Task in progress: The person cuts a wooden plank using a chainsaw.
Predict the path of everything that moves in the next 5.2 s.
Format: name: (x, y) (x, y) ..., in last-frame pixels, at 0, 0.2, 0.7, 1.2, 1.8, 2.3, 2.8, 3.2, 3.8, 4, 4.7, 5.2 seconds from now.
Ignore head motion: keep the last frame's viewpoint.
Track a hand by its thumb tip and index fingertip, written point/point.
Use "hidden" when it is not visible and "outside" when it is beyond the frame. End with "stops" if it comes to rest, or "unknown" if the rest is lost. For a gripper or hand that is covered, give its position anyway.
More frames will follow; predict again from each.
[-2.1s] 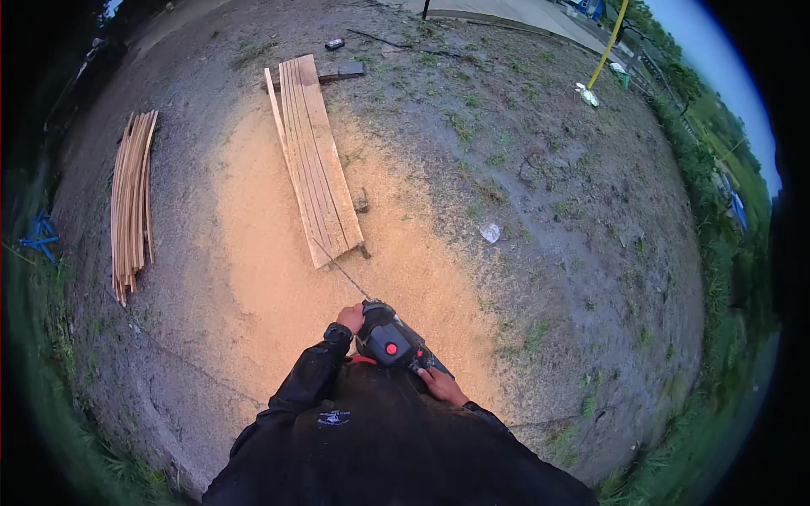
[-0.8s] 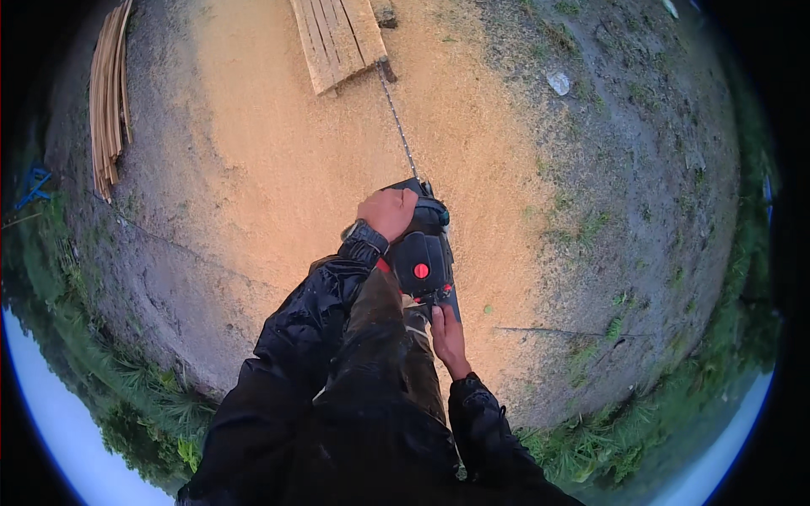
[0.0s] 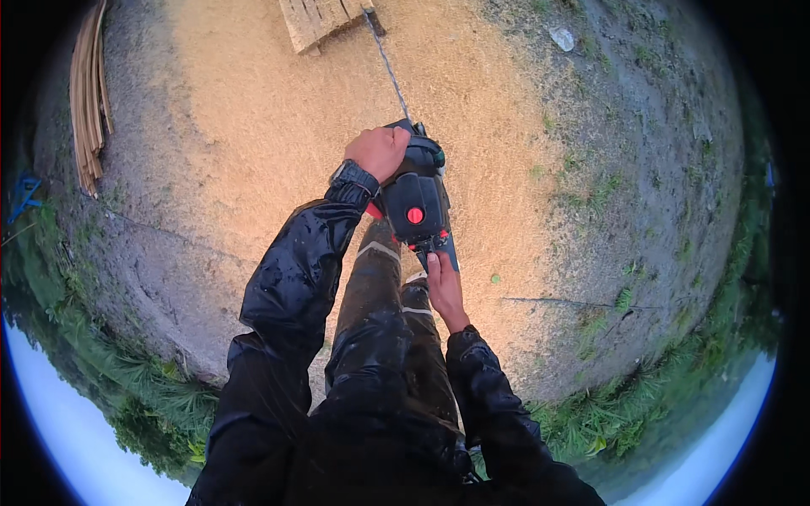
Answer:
black and red chainsaw: (411, 183) (409, 181) (408, 167) (403, 151) (389, 135) (388, 118) (383, 100) (384, 88) (375, 66) (368, 54) (361, 32) (355, 14)
left hand: (400, 127)/(393, 141) (399, 128)/(391, 141) (397, 113)/(387, 124) (395, 93)/(382, 108) (381, 82)/(370, 93) (379, 69)/(369, 74) (376, 49)/(366, 60) (376, 35)/(365, 50) (365, 20)/(358, 26) (358, 12)/(354, 17) outside/(346, 2) outside
right hand: (434, 252)/(434, 250) (430, 252)/(431, 250) (428, 239)/(426, 240) (424, 223)/(422, 227) (410, 208)/(409, 212) (411, 188)/(409, 195) (408, 168)/(405, 177) (407, 156)/(405, 166) (401, 130)/(401, 141) (395, 114)/(394, 127) (383, 86)/(384, 102) (378, 65)/(378, 83)

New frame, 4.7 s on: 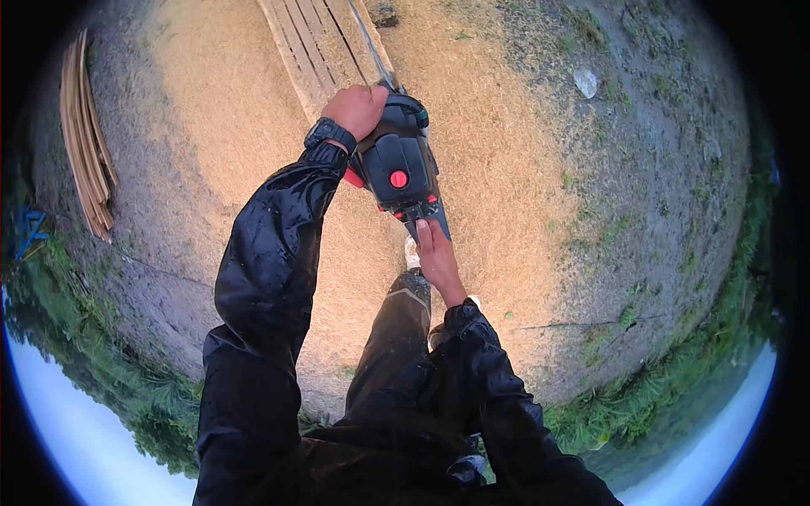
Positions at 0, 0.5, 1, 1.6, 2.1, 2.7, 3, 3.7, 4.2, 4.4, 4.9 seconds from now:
black and red chainsaw: (396, 147) (388, 122) (380, 100) (374, 76) (366, 55) (358, 30) (360, 29) (344, 3) outside outside outside
left hand: (382, 90)/(375, 99) (373, 70)/(368, 73) (365, 49)/(359, 54) (358, 28)/(353, 33) (350, 7)/(345, 14) outside outside outside outside outside outside
right hand: (424, 218)/(422, 222) (418, 195)/(416, 202) (411, 174)/(408, 182) (405, 147)/(403, 157) (398, 121)/(398, 133) (389, 92)/(390, 106) (390, 87)/(389, 103) (372, 53)/(373, 70) (362, 32)/(364, 51) (354, 16)/(356, 35) (344, 2)/(347, 21)

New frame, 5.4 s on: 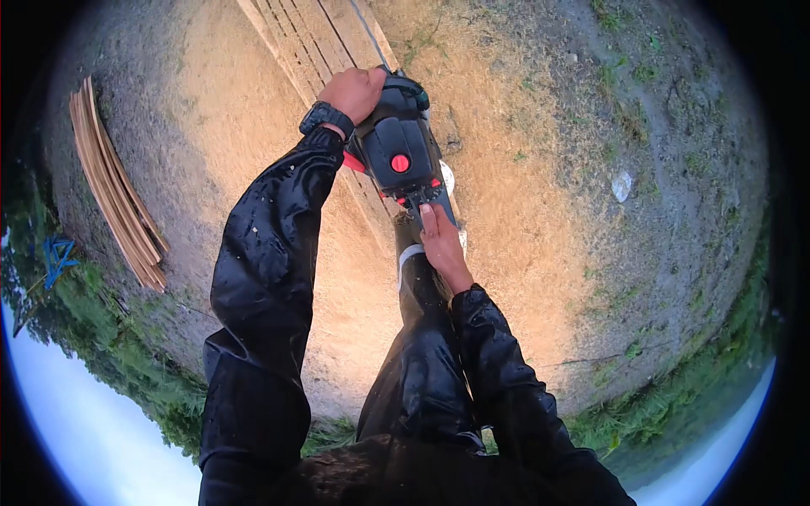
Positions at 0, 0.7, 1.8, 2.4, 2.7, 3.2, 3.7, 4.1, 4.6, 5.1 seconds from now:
black and red chainsaw: (397, 132) (387, 100) (364, 58) (356, 38) (353, 25) (345, 8) outside outside outside outside
left hand: (379, 76)/(372, 79) (365, 48)/(359, 50) (346, 9)/(338, 14) outside outside outside outside outside outside outside
right hand: (428, 203)/(425, 206) (421, 174)/(418, 182) (401, 127)/(400, 138) (389, 103)/(389, 115) (386, 88)/(387, 103) (379, 67)/(381, 83) (369, 49)/(370, 67) (359, 30)/(361, 48) (346, 13)/(350, 30) (341, 2)/(343, 20)

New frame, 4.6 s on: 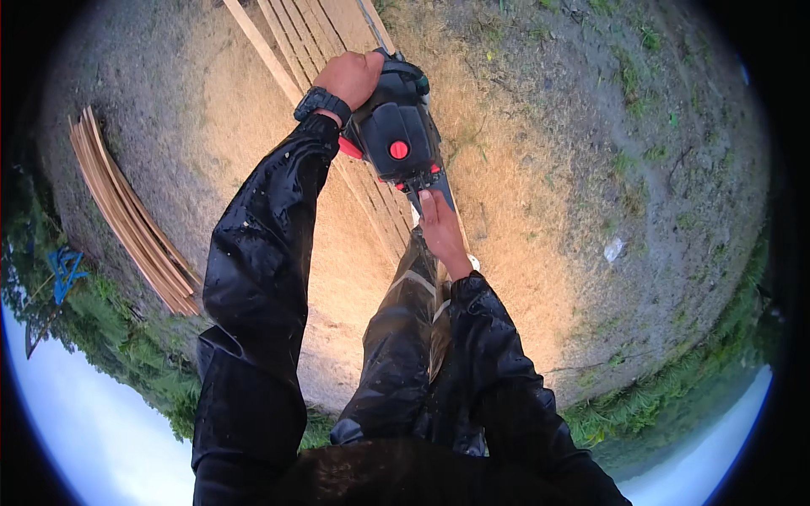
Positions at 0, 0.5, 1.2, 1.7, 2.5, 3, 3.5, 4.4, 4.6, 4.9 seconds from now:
black and red chainsaw: (395, 118) (387, 98) (376, 72) (366, 54) (347, 25) (349, 12) outside (353, 19) (361, 37) (368, 67)
left hand: (374, 63)/(368, 63) (366, 45)/(359, 45) (353, 22)/(347, 21) (345, 3)/(338, 4) outside outside outside outside outside (346, 18)/(340, 25)
right hand: (427, 190)/(424, 193) (420, 172)/(416, 177) (409, 144)/(407, 151) (400, 123)/(399, 132) (383, 87)/(383, 98) (381, 72)/(382, 86) (372, 51)/(374, 70) (388, 85)/(389, 100) (393, 110)/(396, 124) (406, 147)/(405, 158)

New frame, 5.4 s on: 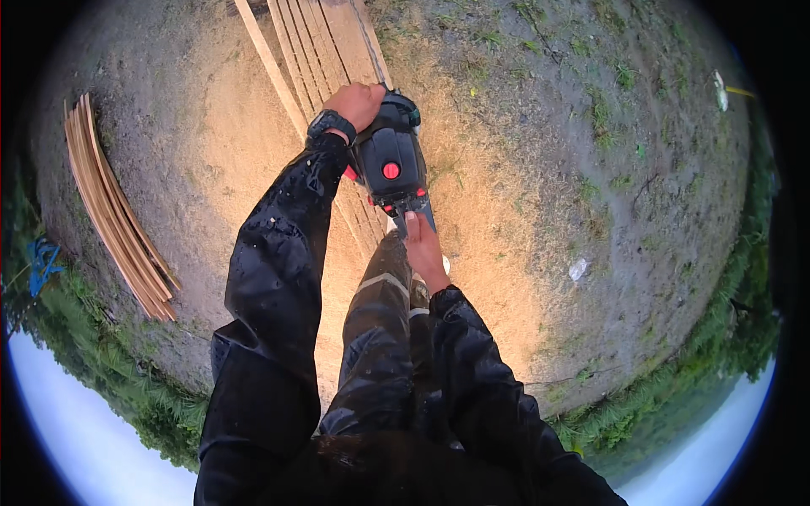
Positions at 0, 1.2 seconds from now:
black and red chainsaw: (390, 142) (419, 233)
left hand: (377, 94)/(370, 95) (411, 198)/(405, 195)
right hand: (413, 211)/(409, 216) (435, 283)/(430, 281)

